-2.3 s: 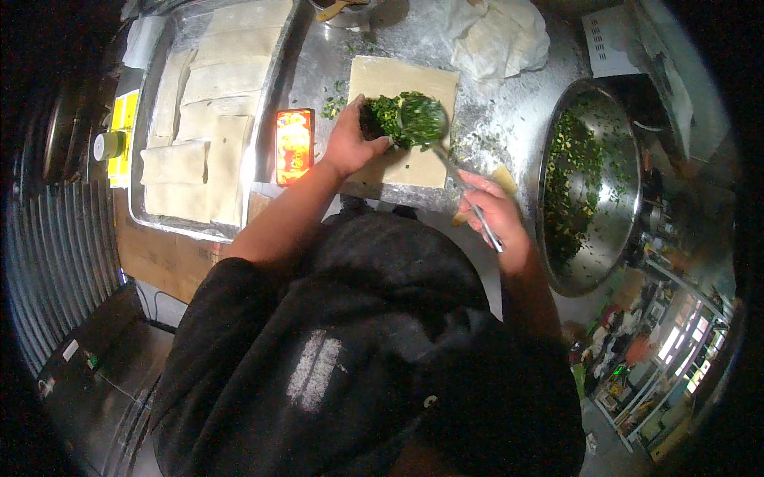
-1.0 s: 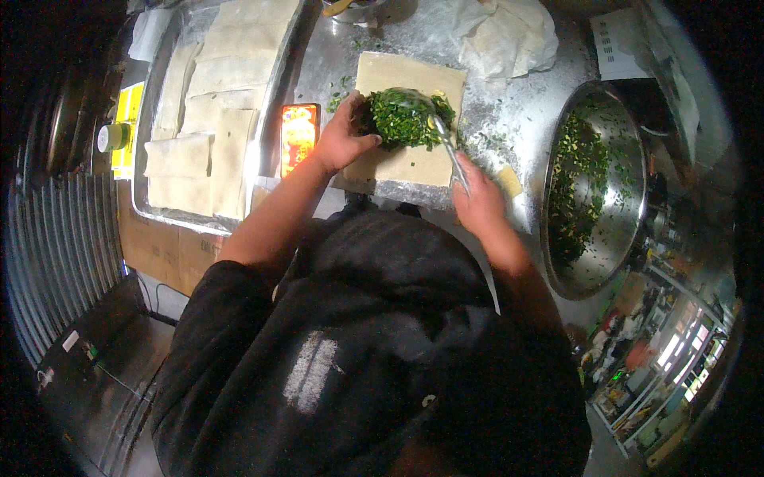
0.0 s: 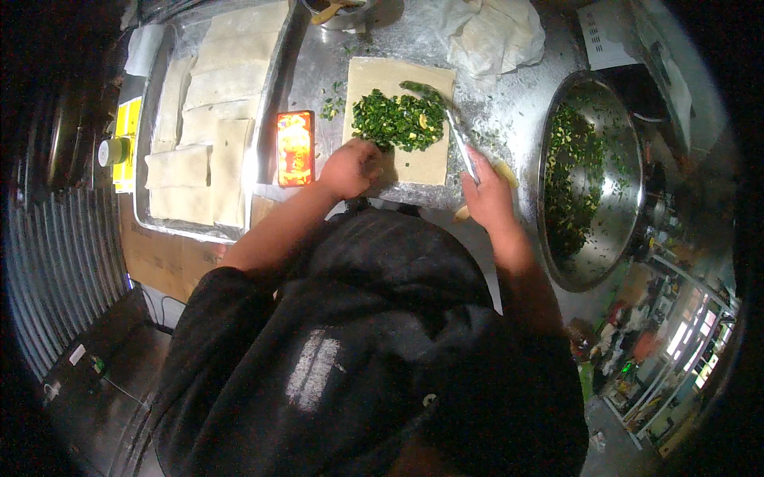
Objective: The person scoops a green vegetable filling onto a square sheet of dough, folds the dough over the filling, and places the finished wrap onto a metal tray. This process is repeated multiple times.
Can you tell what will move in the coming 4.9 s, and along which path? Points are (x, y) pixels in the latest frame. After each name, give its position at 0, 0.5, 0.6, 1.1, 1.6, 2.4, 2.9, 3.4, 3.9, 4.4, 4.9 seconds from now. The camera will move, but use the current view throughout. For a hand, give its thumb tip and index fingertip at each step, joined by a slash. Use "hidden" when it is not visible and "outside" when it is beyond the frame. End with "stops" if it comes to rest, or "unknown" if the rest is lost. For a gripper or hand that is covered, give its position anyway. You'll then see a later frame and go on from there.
metal ladle: (452, 123) (405, 145) (420, 153) (491, 168) (571, 236) (560, 242) stops
square dough sheet with green filling: (398, 122) (398, 122) (398, 122) (398, 122) (398, 122) (400, 111) stops
left hand: (374, 173)/(373, 155) (375, 182)/(378, 161) (374, 182)/(378, 160) (380, 177)/(381, 158) (381, 178)/(388, 156) (373, 130)/(372, 122) (402, 141)/(398, 98) (392, 142)/(388, 97) (395, 144)/(395, 92) (394, 105)/(387, 68) (369, 91)/(369, 82)
right hand: (466, 180)/(469, 153) (428, 182)/(427, 160) (438, 185)/(435, 166) (508, 215)/(504, 193) (549, 269)/(564, 251) (430, 142)/(435, 134) (434, 112)/(442, 100) (413, 143)/(410, 97) (404, 141)/(409, 96) (428, 90)/(432, 72) (435, 105)/(438, 99)

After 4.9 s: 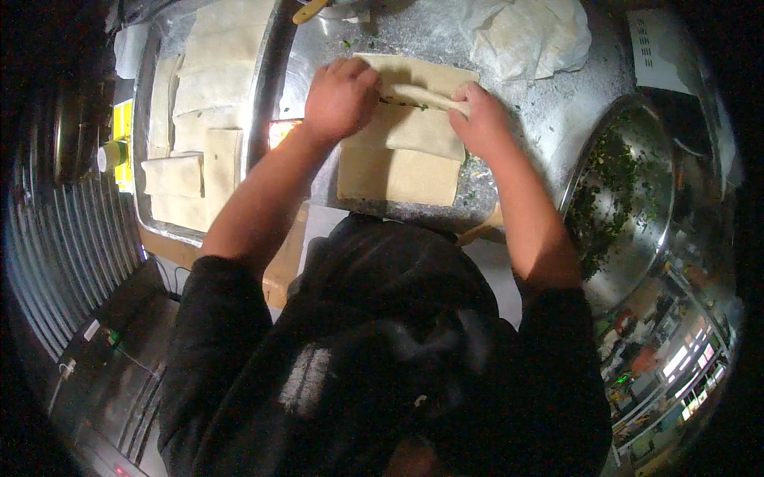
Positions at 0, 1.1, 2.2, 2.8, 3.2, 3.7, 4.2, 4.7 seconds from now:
square dough sheet with green filling: (412, 119) (416, 127) (423, 156) (357, 228) (233, 187) (171, 140) stops
left hand: (372, 94)/(373, 83) (385, 145)/(391, 106) (377, 153)/(363, 120) (320, 204)/(325, 209) (213, 169)/(218, 168) (165, 127)/(167, 116) (173, 143)/(173, 134) (347, 208)/(352, 190)
right hand: (450, 113)/(456, 105) (439, 142)/(447, 110) (479, 162)/(481, 142) (399, 196)/(387, 186) (279, 158)/(282, 147) (213, 132)/(226, 119) (395, 235)/(400, 228) (436, 288)/(445, 282)

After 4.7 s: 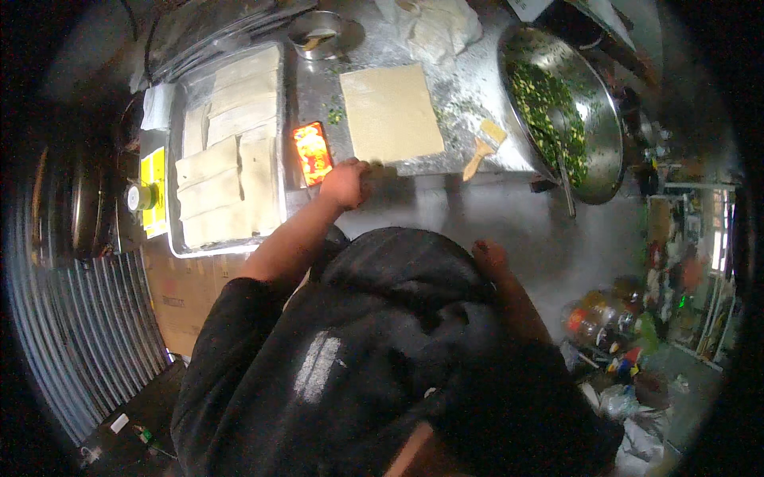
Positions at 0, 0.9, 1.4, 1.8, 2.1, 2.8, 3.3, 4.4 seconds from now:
left hand: (367, 187)/(366, 173) (377, 165)/(374, 159) (375, 171)/(369, 165) (379, 169)/(372, 165) (378, 169)/(375, 163) (385, 155)/(381, 157) (375, 151)/(369, 142) (360, 133)/(351, 136)
right hand: (469, 254)/(474, 248) (475, 215)/(476, 211) (418, 160)/(415, 151) (419, 161)/(419, 156) (420, 160)/(418, 154) (419, 160)/(417, 153) (419, 130)/(422, 128) (402, 139)/(399, 130)

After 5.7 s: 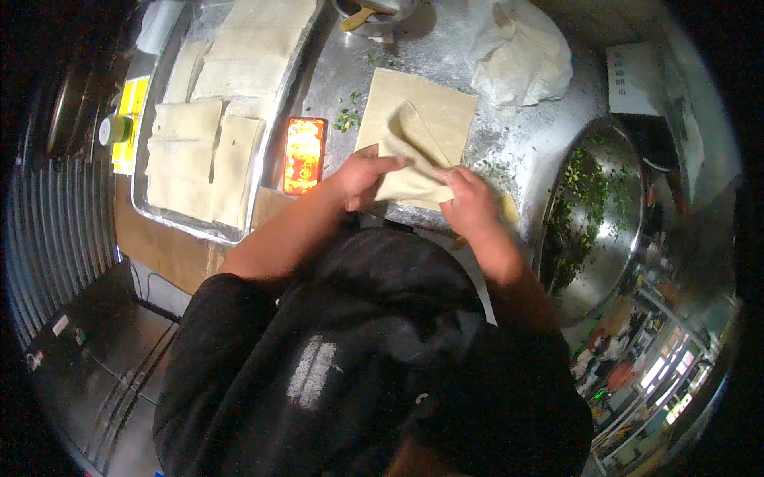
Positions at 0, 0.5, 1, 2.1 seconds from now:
square dough sheet: (411, 155) (447, 106) (411, 132) (416, 136)
left hand: (403, 161)/(406, 162) (416, 66)/(412, 69) (372, 166)/(356, 135) (378, 101)/(376, 77)
right hand: (447, 193)/(437, 175) (510, 121)/(509, 103) (439, 194)/(437, 183) (486, 252)/(494, 240)

